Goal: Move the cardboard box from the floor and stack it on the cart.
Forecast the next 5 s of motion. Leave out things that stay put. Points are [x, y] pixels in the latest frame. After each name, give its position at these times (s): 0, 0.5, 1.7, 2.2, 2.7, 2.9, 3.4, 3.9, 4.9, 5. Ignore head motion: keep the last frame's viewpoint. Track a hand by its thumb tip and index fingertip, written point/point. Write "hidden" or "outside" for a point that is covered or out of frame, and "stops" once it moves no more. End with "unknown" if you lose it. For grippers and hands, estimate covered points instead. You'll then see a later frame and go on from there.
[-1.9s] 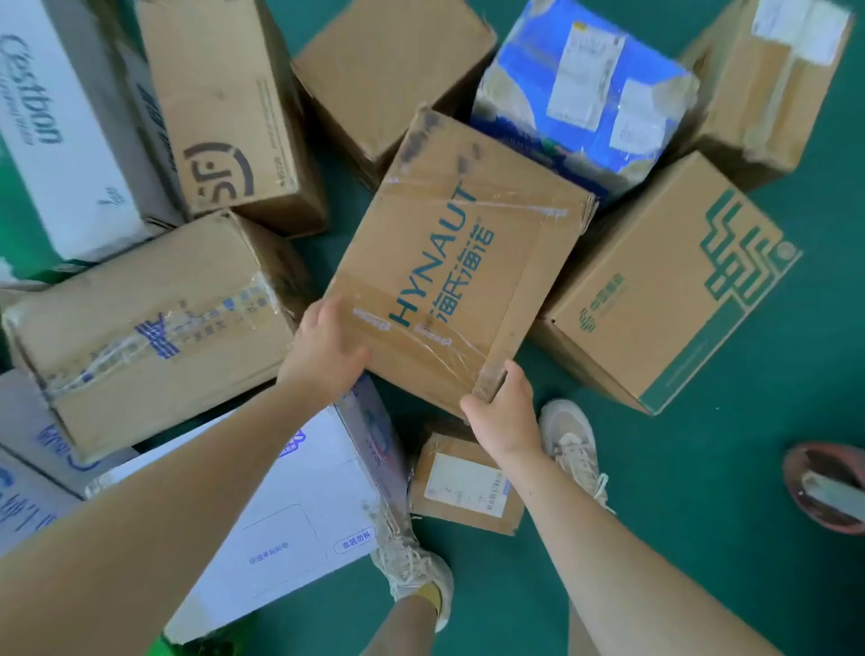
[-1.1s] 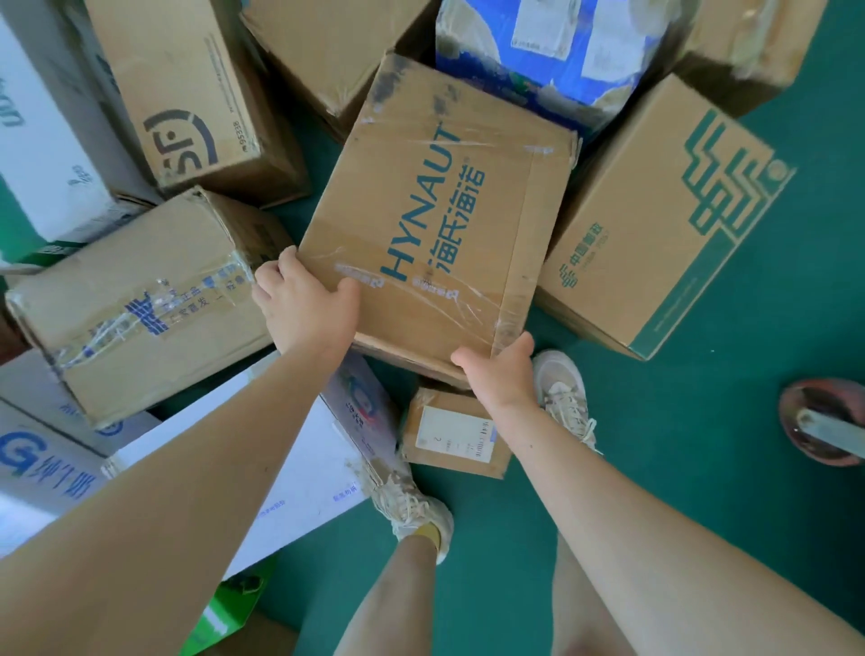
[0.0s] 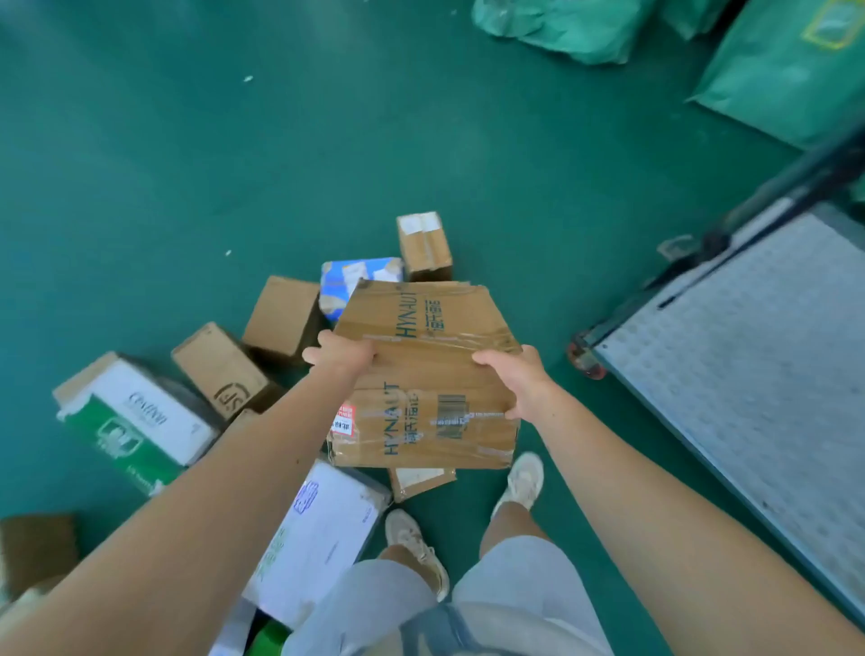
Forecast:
brown HYNAUT cardboard box: [424, 375] [702, 509] outside outside outside outside outside [854, 190] [859, 197] [859, 197]
left hand: [370, 342]/[333, 340] [648, 436]/[586, 409] outside outside outside [862, 178]/[838, 161] [825, 183]/[810, 163] [792, 203]/[796, 193] outside outside
right hand: [469, 355]/[511, 351] [790, 510]/[811, 520] outside outside outside outside outside [840, 251]/[861, 249] outside outside

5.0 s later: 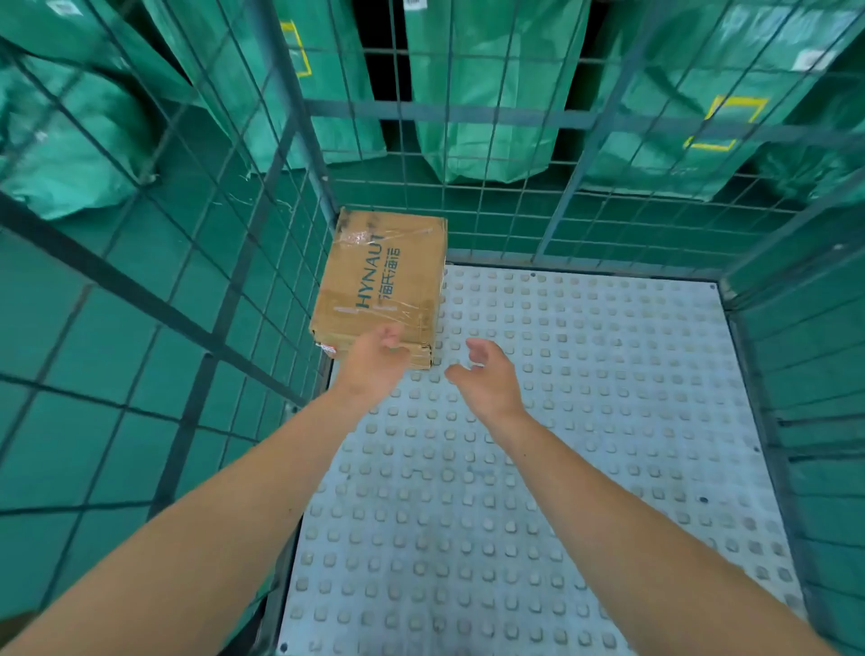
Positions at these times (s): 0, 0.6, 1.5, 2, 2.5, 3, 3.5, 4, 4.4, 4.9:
left hand: [397, 355]/[413, 337] [524, 414]/[515, 366] unknown
right hand: [448, 362]/[467, 338] [626, 475]/[660, 415] unknown

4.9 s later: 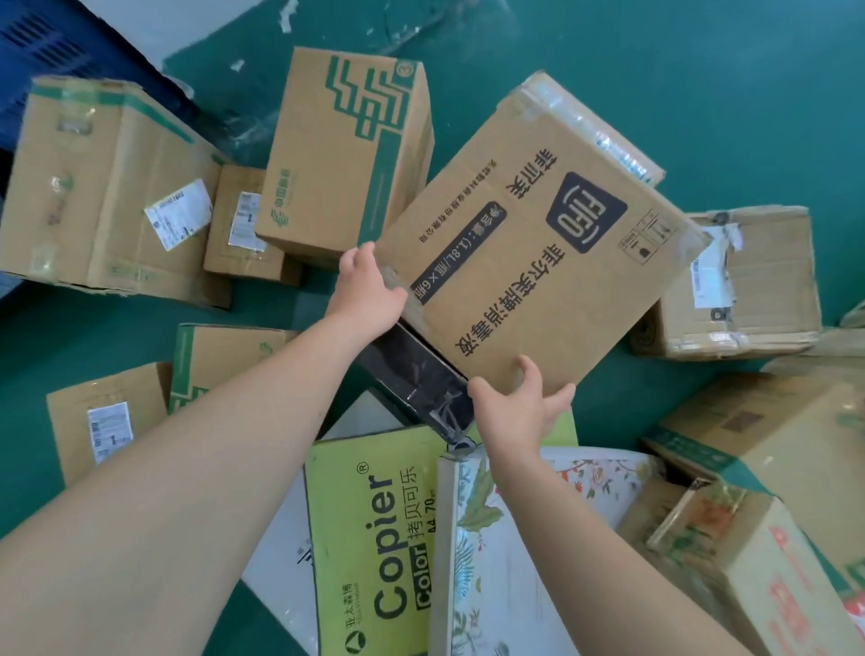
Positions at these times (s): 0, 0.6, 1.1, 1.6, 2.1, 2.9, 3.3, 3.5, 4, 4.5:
brown FIFO disinfectant cardboard box: [538, 254] [536, 246] [551, 240] [502, 335] outside hidden hidden hidden hidden hidden
left hand: [402, 285]/[370, 240] [423, 283]/[359, 241] [462, 266]/[396, 221] [394, 393]/[244, 350] unknown
right hand: [478, 387]/[515, 354] [475, 384]/[522, 353] [578, 380]/[615, 353] [672, 491]/[733, 412] unknown

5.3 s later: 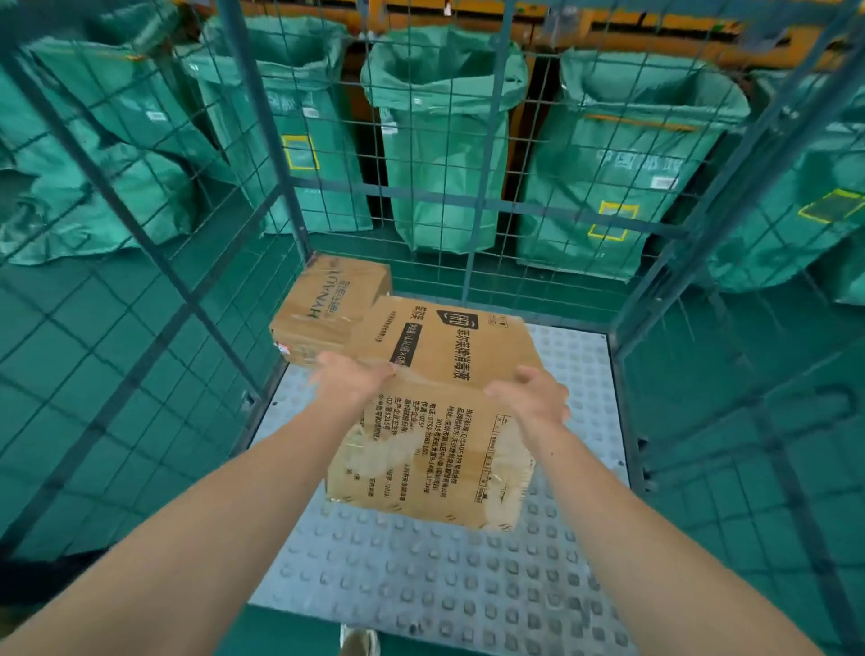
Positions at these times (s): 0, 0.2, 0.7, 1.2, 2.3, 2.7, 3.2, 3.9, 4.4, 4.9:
brown FIFO disinfectant cardboard box: [435, 408] [429, 385] [433, 337] [431, 312] [423, 314] [423, 316] [423, 316] [423, 316] hidden hidden
left hand: [408, 359]/[343, 365] [390, 311]/[337, 324] [387, 295]/[346, 294] [389, 309]/[359, 301] [392, 322]/[380, 310] [396, 297]/[399, 286] [435, 302]/[439, 291] [597, 637]/[614, 614] outside unknown
right hand: [494, 392]/[516, 368] [459, 343]/[486, 328] [448, 305]/[464, 293] [437, 319]/[445, 308] [427, 324]/[443, 301] [446, 300]/[460, 284] [486, 332]/[508, 314] outside unknown

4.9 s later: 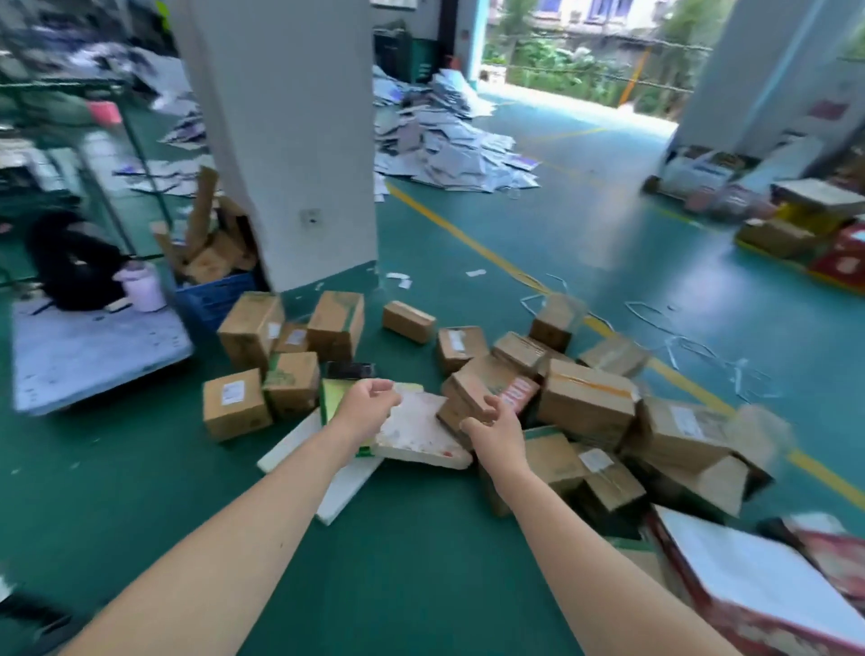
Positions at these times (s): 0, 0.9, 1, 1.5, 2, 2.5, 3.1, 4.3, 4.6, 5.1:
brown and green Fresh Fruit cardboard box: [703, 483] [703, 483] [703, 483] [703, 483] [703, 483] [703, 483] [703, 483] [673, 459] [669, 459] [705, 460]
small cardboard box with white label and handwriting: [680, 433] [680, 433] [680, 433] [680, 433] [680, 433] [680, 433] [680, 433] [698, 364] [716, 371] [716, 371]
left hand: [397, 392]/[393, 386] [637, 364]/[635, 362] [651, 371]/[649, 370] [725, 411]/[720, 409] [818, 423]/[805, 419] [810, 412]/[796, 410] [696, 404]/[688, 406] [647, 427]/[632, 420] [637, 431]/[618, 417] [677, 431]/[667, 431]
right hand: [462, 421]/[484, 396] [673, 420]/[708, 432] [684, 427]/[722, 443] [764, 478]/[804, 503] outside outside [739, 414]/[750, 425] [695, 469]/[710, 479] [699, 479]/[708, 484] [693, 443]/[701, 452]

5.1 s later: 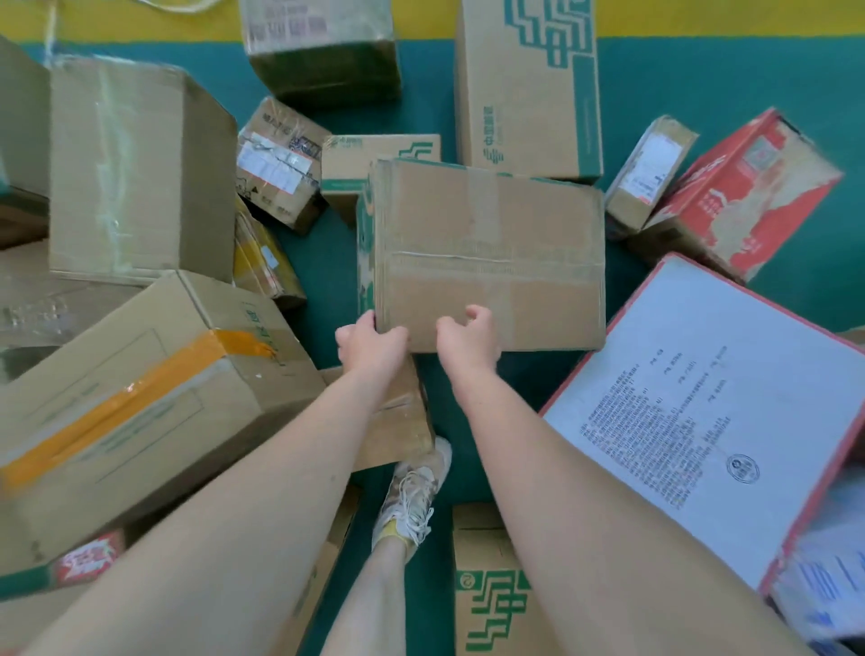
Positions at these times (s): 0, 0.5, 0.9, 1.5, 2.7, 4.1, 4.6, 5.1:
brown and green Fresh Fruit cardboard box: [482, 257] [465, 258] [458, 262] [477, 292] hidden hidden hidden hidden
left hand: [401, 328]/[388, 316] [392, 319]/[347, 319] [389, 316]/[344, 324] [381, 311]/[299, 310] unknown
right hand: [446, 323]/[471, 304] [519, 335]/[549, 320] [525, 316]/[543, 318] [586, 352]/[645, 355] unknown

